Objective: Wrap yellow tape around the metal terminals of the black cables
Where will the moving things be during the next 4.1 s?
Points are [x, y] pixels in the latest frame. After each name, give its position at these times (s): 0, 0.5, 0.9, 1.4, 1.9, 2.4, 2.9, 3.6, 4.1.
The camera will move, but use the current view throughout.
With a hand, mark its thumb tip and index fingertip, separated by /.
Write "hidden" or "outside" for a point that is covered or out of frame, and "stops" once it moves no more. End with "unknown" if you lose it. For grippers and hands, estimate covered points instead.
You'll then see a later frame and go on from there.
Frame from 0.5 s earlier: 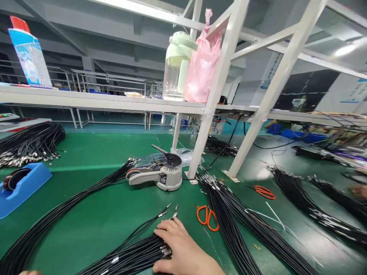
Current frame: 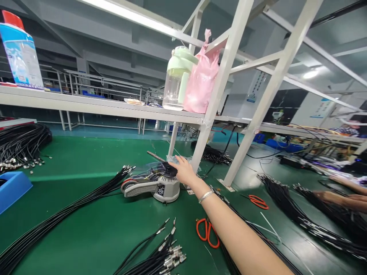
bundle of black cables: [140, 267] outside outside outside outside outside outside outside [121, 254]
right hand: [178, 174]/[170, 164] [188, 182]/[178, 169] outside [178, 255]/[172, 251] outside outside outside/[147, 274] outside outside

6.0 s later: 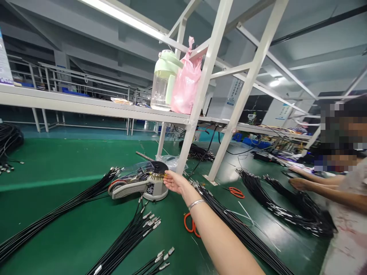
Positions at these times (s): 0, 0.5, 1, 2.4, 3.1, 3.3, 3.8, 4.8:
piece of yellow tape: [166, 176] [167, 175] [185, 221] outside outside outside outside outside
right hand: [165, 171]/[163, 173] [166, 171]/[165, 172] [181, 219]/[183, 223] outside outside outside outside outside

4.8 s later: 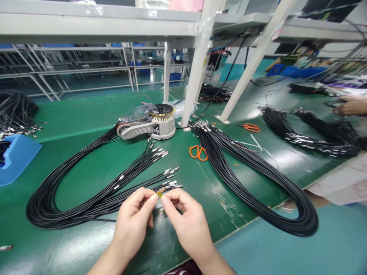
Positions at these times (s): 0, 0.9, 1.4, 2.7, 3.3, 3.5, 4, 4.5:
black cable with metal terminal: [114, 221] [105, 222] [100, 226] [123, 227] [115, 224] [121, 224] [124, 224] [124, 230]
piece of yellow tape: [160, 195] [159, 207] [154, 202] [183, 233] [179, 222] [181, 223] [184, 224] hidden
left hand: [159, 194]/[158, 204] [160, 204]/[161, 218] [156, 200]/[154, 212] [183, 233]/[187, 240] [164, 226]/[167, 231] [179, 225]/[179, 233] [181, 225]/[180, 235] [180, 236]/[184, 246]
right hand: [164, 197]/[162, 203] [159, 197]/[159, 204] [153, 198]/[158, 201] [184, 229]/[189, 241] [185, 218]/[186, 228] [185, 219]/[185, 229] [186, 222]/[190, 232] [186, 241]/[189, 253]

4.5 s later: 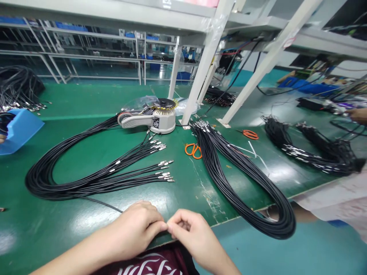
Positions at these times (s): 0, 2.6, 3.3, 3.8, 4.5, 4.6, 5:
black cable with metal terminal: [112, 207] hidden [107, 192] stops
piece of yellow tape: hidden [178, 122] [162, 173] [162, 172] [162, 173] [163, 173] [163, 170]
left hand: [163, 219]/[165, 229] [154, 173]/[161, 169] [154, 177]/[163, 177] [154, 178]/[166, 174] [154, 173]/[160, 167] stops
right hand: [168, 225]/[168, 236] [176, 123]/[175, 127] [161, 173]/[161, 179] [161, 173]/[160, 177] [167, 176]/[161, 171] [170, 178]/[164, 172] [162, 173]/[162, 176]

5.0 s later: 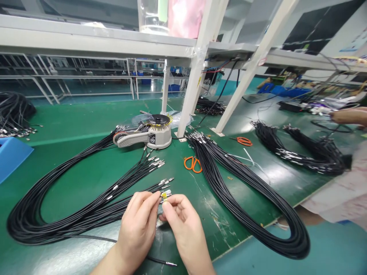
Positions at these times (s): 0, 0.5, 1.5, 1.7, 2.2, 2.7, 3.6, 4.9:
black cable with metal terminal: [116, 219] [117, 221] [109, 226] [108, 226] [98, 231] [114, 228] [125, 226] [123, 227]
piece of yellow tape: [165, 196] [163, 200] [159, 198] [158, 198] [157, 211] [169, 209] [175, 230] [175, 234]
left hand: [156, 202]/[163, 193] [158, 201]/[163, 206] [159, 196]/[156, 210] [159, 197]/[156, 210] [157, 211]/[151, 224] [168, 210]/[168, 218] [168, 232]/[175, 210] [175, 230]/[173, 240]
right hand: [164, 200]/[164, 202] [165, 202]/[163, 207] [162, 200]/[159, 204] [161, 199]/[159, 203] [158, 208]/[159, 208] [176, 204]/[177, 209] [182, 227]/[182, 229] [181, 235]/[178, 239]

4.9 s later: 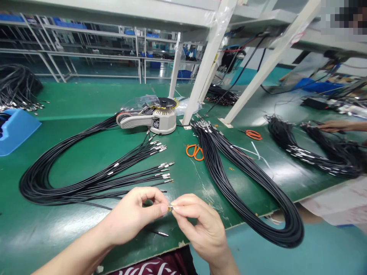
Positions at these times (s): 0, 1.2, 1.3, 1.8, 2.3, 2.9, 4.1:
black cable with metal terminal: [104, 207] [104, 207] [104, 207] [104, 207] [104, 207] [104, 207] [110, 212]
black cable with metal terminal: [120, 197] [121, 197] [124, 197] [124, 196] [110, 199] [118, 202] [115, 208]
piece of yellow tape: [170, 209] [171, 198] [174, 203] [173, 197] [172, 202] [173, 205] hidden
left hand: [170, 205]/[167, 214] [168, 200]/[174, 204] [168, 204]/[173, 209] [96, 217]/[108, 204] [143, 202]/[147, 207] [165, 201]/[166, 210] [162, 215]/[165, 221]
right hand: [176, 210]/[172, 213] [174, 194]/[174, 201] [176, 204]/[175, 205] [179, 197]/[178, 196] [178, 202]/[178, 205] [179, 200]/[179, 208] [180, 236]/[178, 247]

